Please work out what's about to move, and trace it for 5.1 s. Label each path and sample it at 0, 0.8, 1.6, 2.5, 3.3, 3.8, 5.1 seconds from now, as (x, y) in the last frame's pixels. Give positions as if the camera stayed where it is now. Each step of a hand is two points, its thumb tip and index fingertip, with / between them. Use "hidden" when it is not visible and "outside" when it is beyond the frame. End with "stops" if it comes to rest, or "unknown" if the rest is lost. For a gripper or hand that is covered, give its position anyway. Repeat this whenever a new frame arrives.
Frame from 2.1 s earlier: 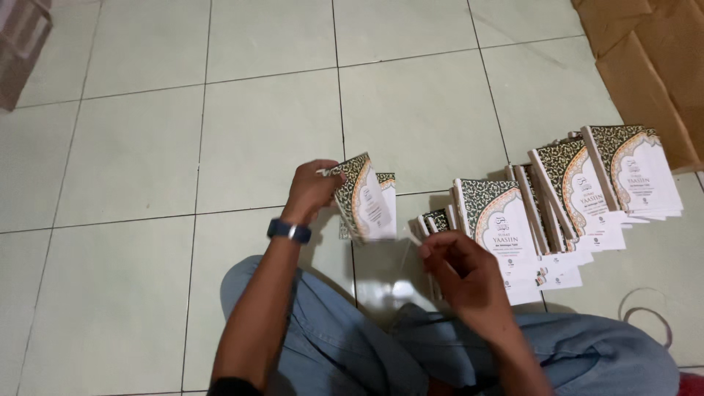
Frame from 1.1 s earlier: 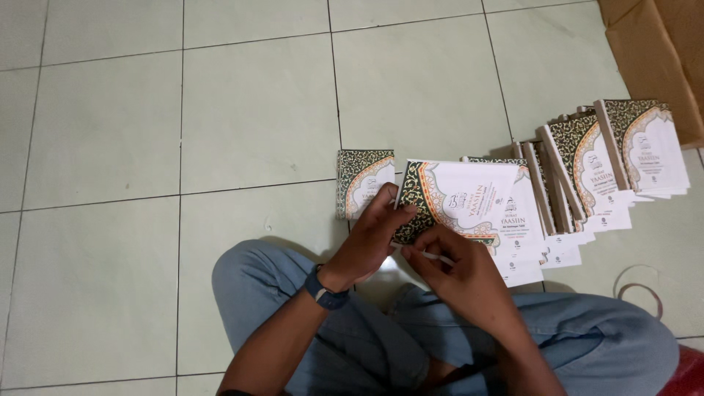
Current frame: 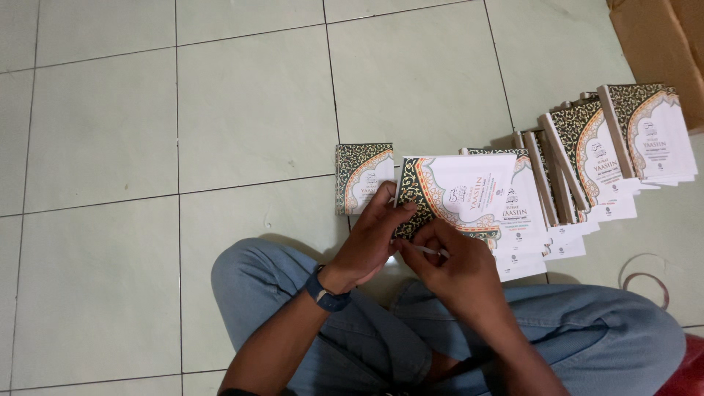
roll of thin white tape: (429, 255) (441, 254) (431, 264) (427, 272) (383, 301) (406, 275) (405, 293)
Yaasiin booklet with green and white cover: (453, 198) (460, 192) (448, 188) (430, 190) (375, 174) (349, 170) (353, 169)
left hand: (414, 204)/(406, 207) (412, 222)/(422, 183) (408, 226)/(405, 174) (386, 204)/(374, 153) (326, 182)/(317, 146) (289, 167)/(271, 137) (287, 166)/(265, 132)
right hand: (403, 247)/(418, 254) (414, 245)/(429, 253) (424, 245)/(412, 250) (411, 241)/(410, 259) (375, 262)/(368, 282) (390, 241)/(376, 257) (392, 242)/(385, 250)

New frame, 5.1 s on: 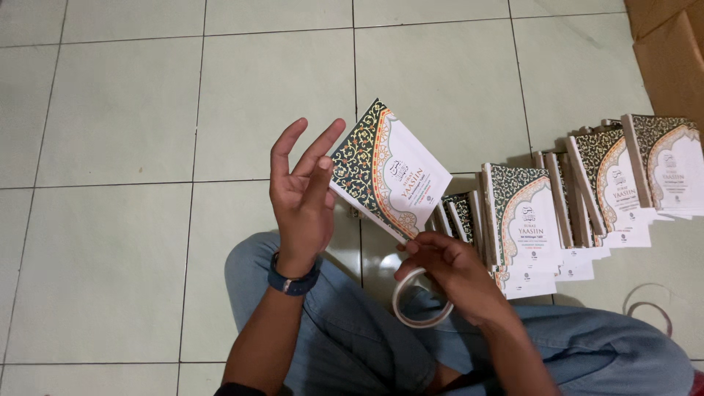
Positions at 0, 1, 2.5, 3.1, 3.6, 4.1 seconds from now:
roll of thin white tape: (422, 298) (420, 266) (468, 247) (686, 266) (633, 256) (586, 258)
Yaasiin booklet with green and white cover: (391, 171) (404, 162) (402, 163) (525, 228) (534, 226) (534, 226)
Yaasiin booklet with green and white cover: (394, 181) (394, 181) (394, 181) (394, 181) (394, 181) (379, 189)
left hand: (327, 161)/(307, 126) (353, 164)/(365, 150) (440, 224)/(411, 176) (515, 284)/(513, 249) (377, 170)/(334, 156) (358, 180)/(354, 178)
right hand: (414, 247)/(406, 254) (414, 242)/(409, 238) (448, 229)/(444, 223) outside (651, 221)/(648, 218) (594, 223)/(590, 221)

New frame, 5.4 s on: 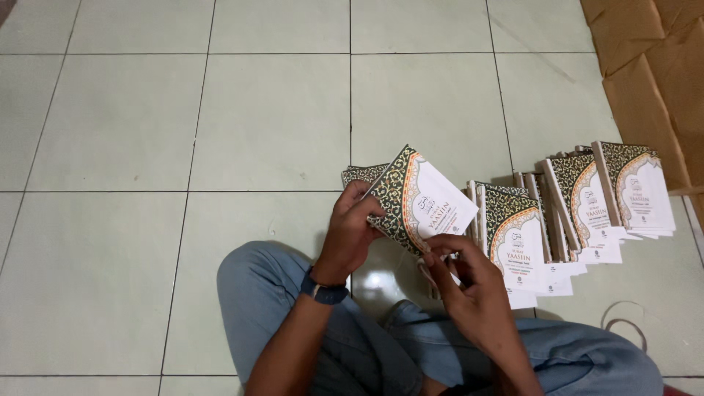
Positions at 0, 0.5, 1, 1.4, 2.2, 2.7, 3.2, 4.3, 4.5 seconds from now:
roll of thin white tape: (442, 273) (428, 276) (428, 282) (431, 288) (438, 285) stops
Yaasiin booklet with green and white cover: (419, 201) (433, 207) (457, 239) (461, 235) (465, 238) (464, 238) (470, 242) (474, 240) (476, 243)
left hand: (381, 209)/(374, 200) (394, 204)/(399, 189) (400, 228)/(420, 218) (400, 260)/(427, 242) (428, 239)/(433, 226) (429, 239)/(433, 227) (433, 245)/(438, 231) stops
right hand: (428, 259)/(427, 247) (413, 263)/(414, 256) (405, 271)/(402, 267) (407, 276)/(419, 251) (415, 274)/(426, 257) (412, 278)/(423, 262) (415, 280)/(425, 268) (413, 271)/(426, 260) (412, 270)/(427, 259)

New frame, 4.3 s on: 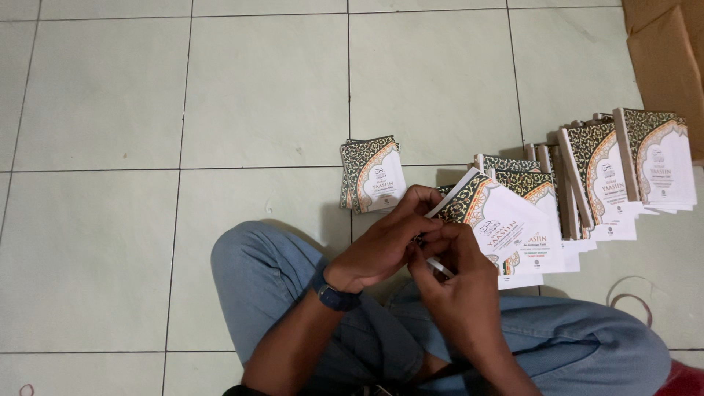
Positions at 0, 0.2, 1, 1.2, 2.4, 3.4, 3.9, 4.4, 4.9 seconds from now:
roll of thin white tape: (438, 267) (440, 266) (454, 269) (453, 270) (418, 291) (441, 276) (446, 273) (444, 270) (444, 266)
Yaasiin booklet with green and white cover: (482, 222) (484, 226) (494, 223) (490, 221) (442, 161) (401, 154) (413, 155) stops
left hand: (434, 225)/(443, 208) (437, 226)/(444, 209) (438, 236)/(462, 203) (440, 238)/(461, 204) (395, 205)/(399, 163) (337, 172)/(324, 123) (345, 172)/(334, 163) (348, 175)/(332, 173) (340, 176)/(320, 173)
right hand: (414, 253)/(428, 241) (414, 252)/(429, 240) (437, 244)/(447, 236) (440, 251)/(447, 234) (435, 257)/(446, 217) (434, 240)/(440, 263) (435, 233)/(441, 257) (433, 231)/(434, 252) (426, 231)/(430, 235)

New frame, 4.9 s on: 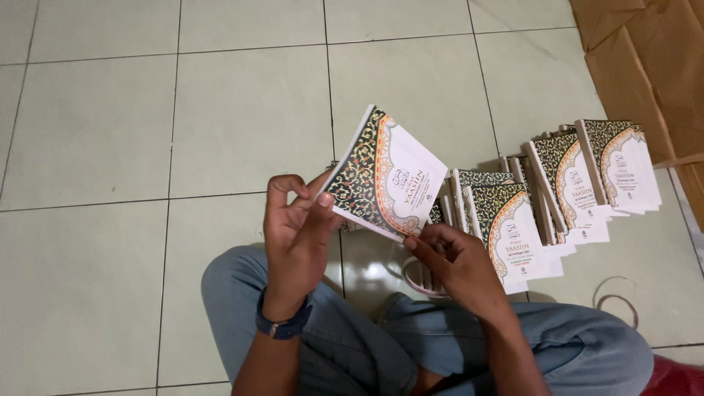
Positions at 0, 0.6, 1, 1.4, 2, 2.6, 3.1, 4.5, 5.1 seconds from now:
roll of thin white tape: (428, 276) (415, 269) (421, 265) (421, 267) (438, 266) (451, 259) (453, 259) (588, 249) (421, 284)
Yaasiin booklet with green and white cover: (386, 174) (383, 175) (397, 168) (389, 173) (391, 166) (385, 174) (384, 170) (510, 229) (510, 229)
Yaasiin booklet with green and white cover: (344, 222) (344, 222) (344, 222) (344, 222) (344, 222) (344, 222) hidden (347, 194) (380, 195)
left hand: (321, 196)/(302, 194) (306, 183)/(295, 161) (393, 214)/(395, 189) (363, 189)/(389, 202) (422, 231)/(419, 209) (422, 232)/(406, 194) (421, 232)/(402, 193) (337, 187)/(320, 175) (366, 231)/(350, 206)
right hand: (409, 244)/(413, 247) (410, 254)/(411, 256) (420, 244)/(418, 250) (416, 245)/(419, 257) (427, 242)/(428, 242) (431, 246)/(433, 240) (436, 245)/(438, 234) (594, 215)/(591, 219) (399, 281)/(399, 272)

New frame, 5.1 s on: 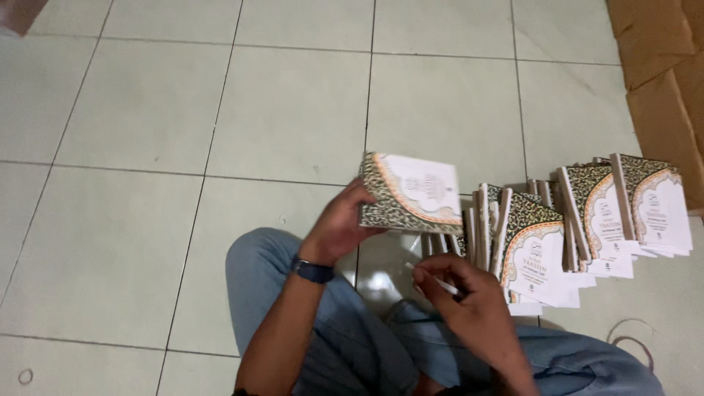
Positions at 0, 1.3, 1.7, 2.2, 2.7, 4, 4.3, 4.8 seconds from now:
roll of thin white tape: (440, 285) (430, 282) (429, 280) (432, 278) (441, 269) (444, 275) (454, 277) (437, 304)
Yaasiin booklet with green and white cover: (411, 194) (468, 229) (472, 232) (472, 233) (445, 212) (437, 197) (389, 171) (385, 169)
left hand: (391, 228)/(380, 202) (431, 238)/(431, 230) (433, 241)/(432, 232) (433, 243)/(426, 233) (414, 222)/(408, 214) (387, 196)/(395, 172) (345, 174)/(352, 149) (337, 167)/(345, 142)
right hand: (418, 278)/(419, 271) (410, 275)/(409, 271) (412, 276)/(415, 270) (409, 269)/(427, 271) (409, 265)/(437, 254) (462, 229)/(472, 222) (458, 251)/(447, 243) (433, 269)/(437, 285)

